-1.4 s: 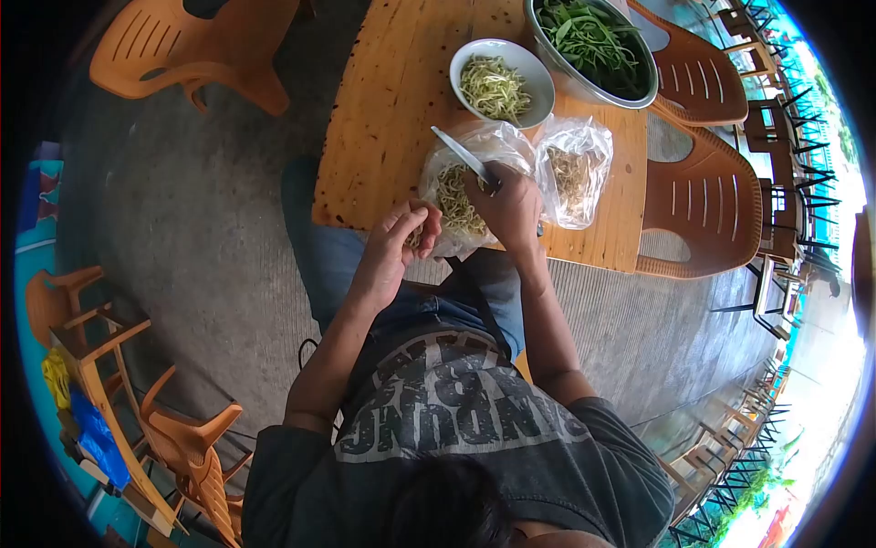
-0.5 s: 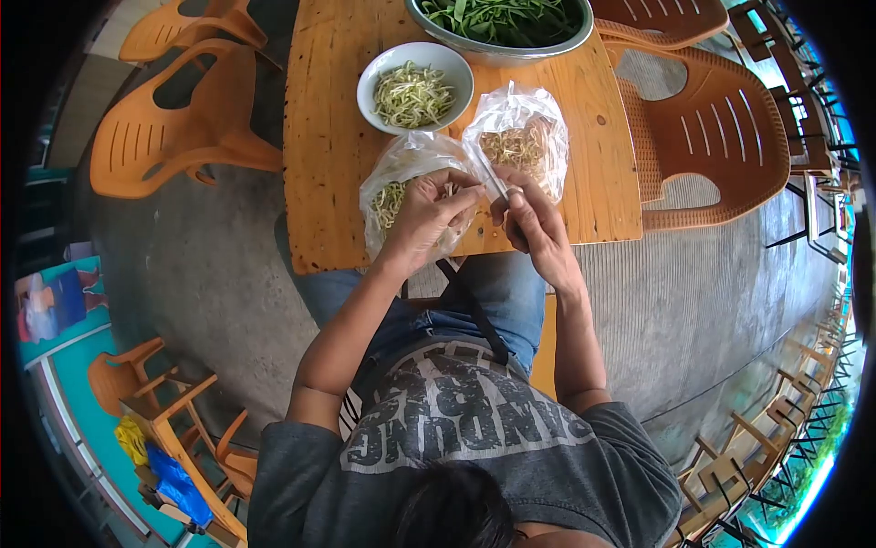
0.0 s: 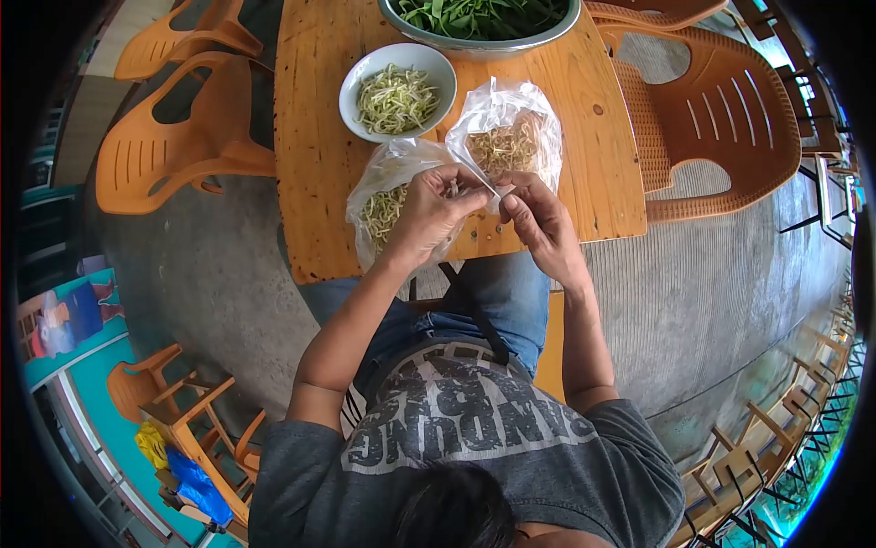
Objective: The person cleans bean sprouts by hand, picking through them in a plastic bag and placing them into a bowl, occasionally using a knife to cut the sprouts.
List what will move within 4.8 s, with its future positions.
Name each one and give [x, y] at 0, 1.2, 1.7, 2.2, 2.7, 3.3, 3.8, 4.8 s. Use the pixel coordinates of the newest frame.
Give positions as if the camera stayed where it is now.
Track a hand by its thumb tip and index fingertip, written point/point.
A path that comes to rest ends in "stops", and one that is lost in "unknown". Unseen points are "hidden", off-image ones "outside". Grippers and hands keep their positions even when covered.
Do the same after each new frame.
kitchen knife with black handle: [490, 189] [418, 196] [443, 200] [461, 191] [519, 162] [503, 173] [513, 172] [419, 196]
small handful of bean sprouts: [456, 190] [337, 299] [355, 267] [390, 235] [434, 189] [459, 176] [471, 216] [332, 296]
left hand: [489, 191]/[489, 189] [329, 274]/[340, 289] [356, 246]/[363, 246] [419, 229]/[424, 226] [455, 185]/[460, 182] [487, 172]/[492, 171] [501, 208]/[511, 208] [318, 270]/[330, 282]
right hand: [510, 201]/[498, 184] [414, 210]/[424, 199] [411, 216]/[415, 209] [432, 229]/[427, 191] [532, 167]/[518, 149] [516, 185]/[500, 164] [519, 170]/[507, 164] [396, 203]/[410, 194]

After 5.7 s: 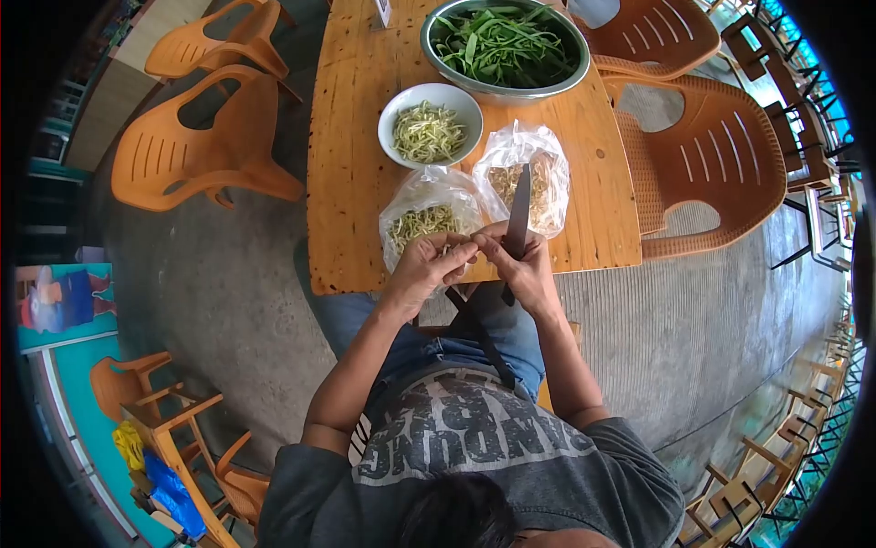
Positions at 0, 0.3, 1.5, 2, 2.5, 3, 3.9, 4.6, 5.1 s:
kitchen knife with black handle: [517, 232] [532, 219] [559, 196] [555, 204] [445, 231] [465, 216] [551, 203] [537, 194] [528, 201]
small handful of bean sprouts: [449, 253] [464, 228] [498, 204] [411, 200] [353, 271] [373, 273] [463, 214] [499, 198] [490, 219]
left hand: [471, 247]/[477, 247] [493, 227]/[497, 226] [524, 214]/[526, 212] [401, 180]/[422, 179] [343, 253]/[354, 257] [371, 248]/[385, 242] [494, 206]/[498, 207] [518, 188]/[520, 190] [519, 215]/[521, 216]
right hand: [481, 243]/[478, 241] [527, 218]/[512, 208] [533, 203]/[538, 206] [535, 202]/[542, 199] [431, 238]/[442, 229] [437, 234]/[441, 230] [527, 193]/[517, 185] [549, 199]/[532, 184] [540, 197]/[525, 191]

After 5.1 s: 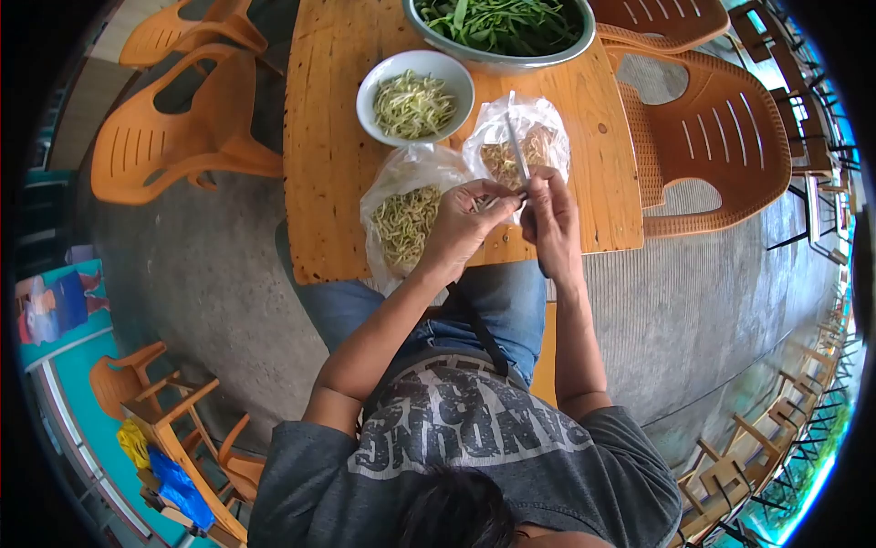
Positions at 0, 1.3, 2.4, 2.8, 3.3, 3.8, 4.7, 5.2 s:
kitchen knife with black handle: [526, 184] [427, 216] [419, 228] [418, 230] [435, 227] [550, 184] [495, 209] [505, 213]
small handful of bean sprouts: [483, 204] [367, 267] [385, 234] [390, 231] [403, 229] [404, 229] [392, 230] [426, 221]
left hand: [516, 201]/[518, 201] [347, 245]/[371, 245] [404, 228]/[401, 227] [410, 229]/[407, 224] [425, 229]/[425, 222] [406, 215]/[415, 208] [375, 209]/[387, 207] [450, 218]/[458, 212]
right hand: [539, 180]/[522, 172] [409, 235]/[410, 218] [430, 233]/[416, 210] [431, 238]/[418, 219] [447, 223]/[438, 207] [532, 184]/[540, 172] [461, 214]/[453, 212] [469, 209]/[463, 202]

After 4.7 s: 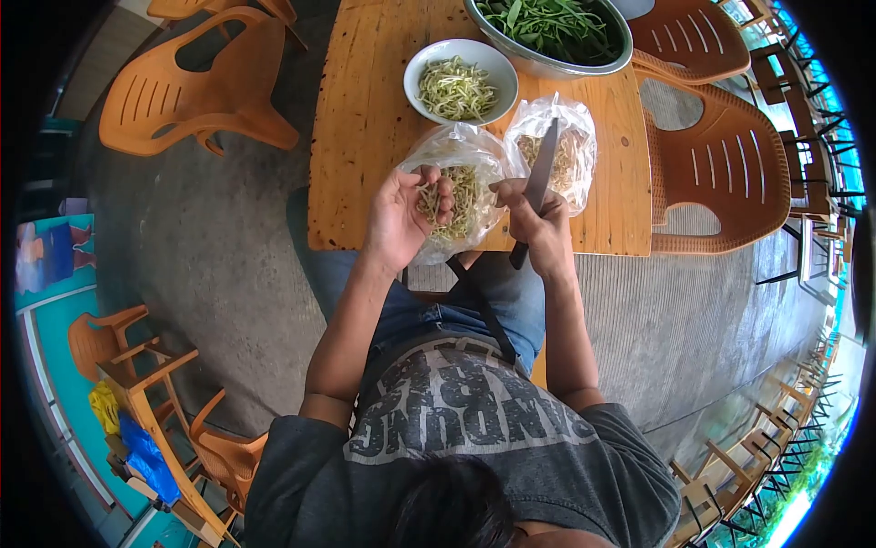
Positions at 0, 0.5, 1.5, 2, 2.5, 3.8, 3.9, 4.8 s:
kitchen knife with black handle: [535, 193] [545, 198] [519, 192] [575, 183] [573, 187] [464, 192] [479, 184] [464, 182]
small handful of bean sprouts: [430, 200] [462, 198] [469, 187] [422, 123] [448, 80] hidden hidden hidden
left hand: [422, 174]/[434, 174] [494, 195]/[500, 191] [507, 189]/[506, 188] [428, 101]/[438, 98] [440, 31]/[464, 34] [399, 192]/[410, 149] [403, 189]/[411, 149] [430, 188]/[419, 130]
right hand: [504, 193]/[495, 190] [514, 189]/[506, 182] [529, 197]/[518, 188] [562, 184]/[570, 170] [566, 192]/[567, 155] [453, 205]/[459, 185] [462, 197]/[470, 172] [462, 188]/[453, 145]

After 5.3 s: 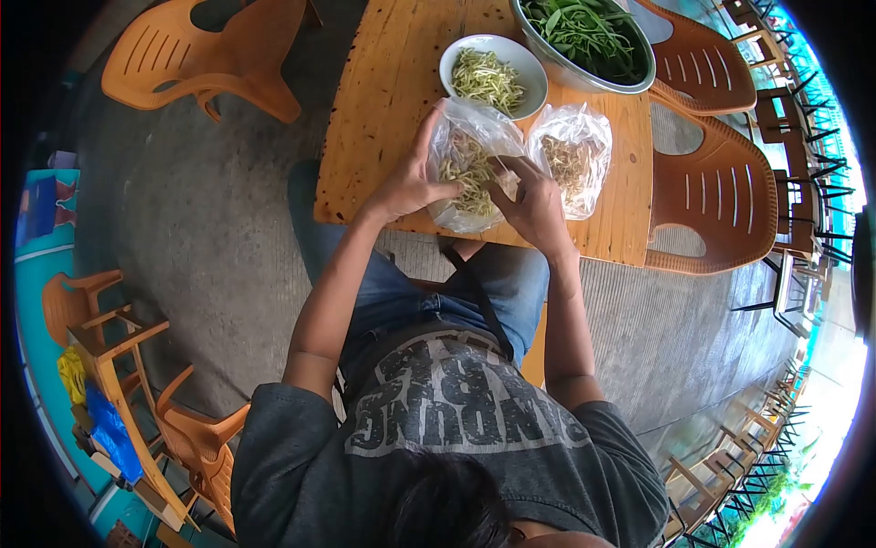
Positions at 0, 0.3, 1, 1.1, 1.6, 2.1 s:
kitchen knife with black handle: [509, 175] [510, 180] [482, 189] [472, 194] [514, 177] [469, 186]
left hand: [463, 184]/[447, 103] [440, 175]/[444, 121] [427, 190]/[428, 120] [425, 189]/[427, 122] [425, 174]/[437, 132] [424, 164]/[429, 135]
right hand: [490, 186]/[498, 160] [492, 195]/[501, 178] [458, 192]/[468, 172] [446, 195]/[457, 177] [485, 180]/[486, 170] [457, 190]/[464, 178]

